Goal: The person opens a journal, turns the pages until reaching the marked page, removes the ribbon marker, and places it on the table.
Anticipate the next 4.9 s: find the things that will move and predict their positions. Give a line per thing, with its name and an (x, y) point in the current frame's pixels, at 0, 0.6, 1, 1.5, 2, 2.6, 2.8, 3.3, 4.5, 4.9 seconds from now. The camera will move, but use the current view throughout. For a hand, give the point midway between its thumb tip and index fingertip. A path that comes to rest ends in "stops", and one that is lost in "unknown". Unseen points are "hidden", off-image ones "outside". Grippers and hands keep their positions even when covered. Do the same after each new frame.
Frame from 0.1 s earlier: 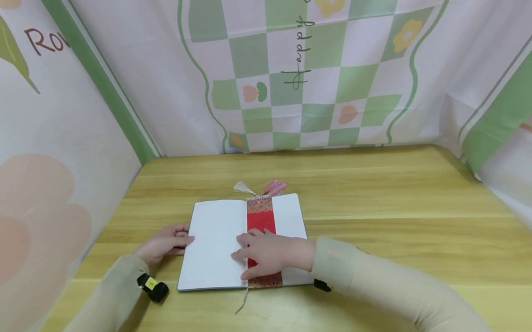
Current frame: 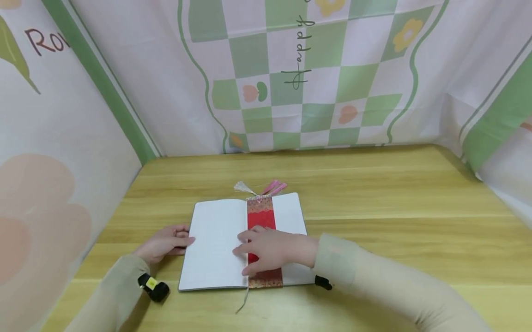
red bookmark with pink tassel: (263, 228) (263, 228) (261, 238) (262, 239) (280, 227) (329, 212) (329, 216) (327, 219) (325, 211) (325, 211)
right hand: (251, 260) (280, 210) (280, 210) (276, 208) (296, 189) (341, 180) (339, 185) (327, 183) (289, 215) (284, 215)

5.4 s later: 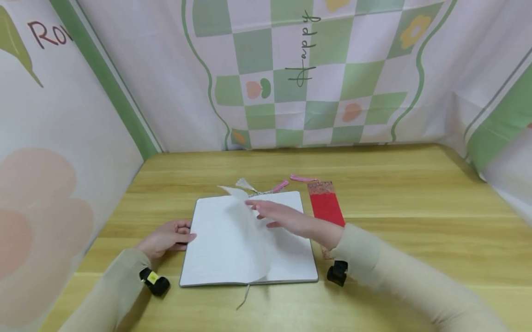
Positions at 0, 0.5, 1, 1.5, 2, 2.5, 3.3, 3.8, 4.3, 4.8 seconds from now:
right hand: (261, 206) (244, 246) (261, 245) (286, 212) (289, 207) (288, 215) (269, 201) (247, 232) (241, 257) (244, 259)

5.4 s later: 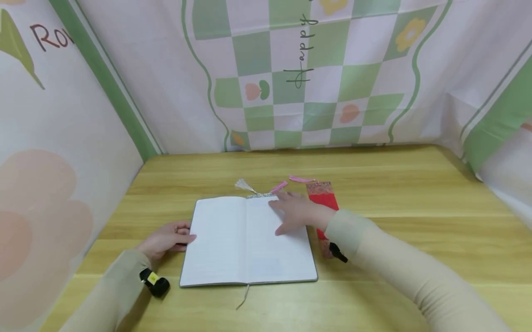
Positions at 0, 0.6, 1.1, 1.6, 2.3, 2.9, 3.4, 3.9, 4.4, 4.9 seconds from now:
right hand: (283, 217) (290, 210) (286, 216) (273, 213) (261, 205) (245, 252) (247, 264) (254, 243) (282, 205) (280, 205)

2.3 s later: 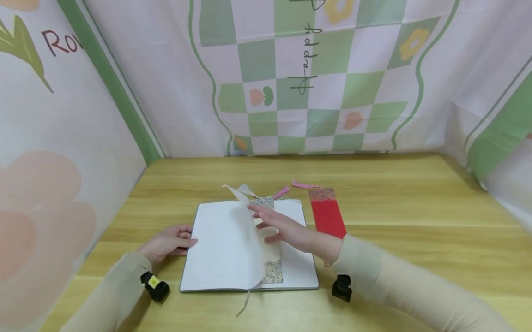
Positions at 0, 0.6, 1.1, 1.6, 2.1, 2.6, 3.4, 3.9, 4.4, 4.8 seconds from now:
cream bookmark with white tassel: (269, 247) (269, 247) (269, 247) (269, 247) (269, 247) (261, 238) (259, 233) (285, 220) (327, 199) (360, 204)
right hand: (263, 210) (247, 257) (249, 269) (256, 248) (284, 210) (282, 210) (282, 210) (303, 195) (346, 178) (375, 182)

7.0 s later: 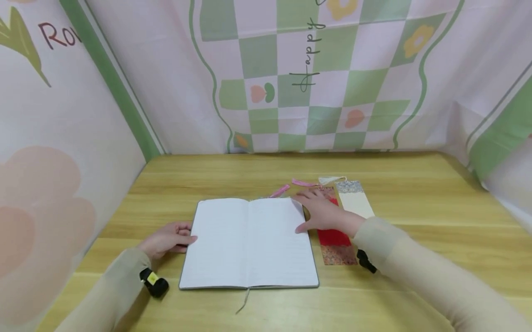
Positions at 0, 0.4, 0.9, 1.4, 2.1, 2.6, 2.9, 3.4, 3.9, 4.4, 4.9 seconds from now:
left hand: (210, 236) (209, 237) (210, 237) (210, 237) (210, 237) (211, 236) (210, 237) (208, 236) (209, 225) (211, 236) (210, 237)
right hand: (305, 213) (304, 213) (304, 214) (303, 217) (298, 209) (286, 205) (268, 233) (257, 272) (259, 277) (265, 266) (294, 221)

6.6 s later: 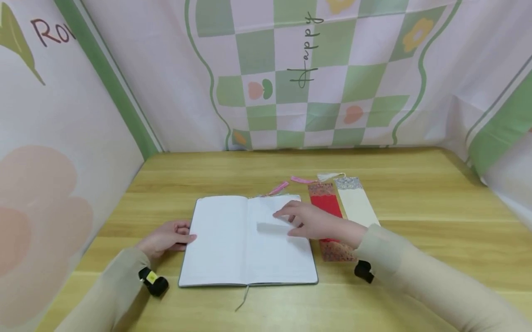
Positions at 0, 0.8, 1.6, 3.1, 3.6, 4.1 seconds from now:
right hand: (292, 225) (265, 225) (253, 267) (293, 210) (293, 214) (290, 226)

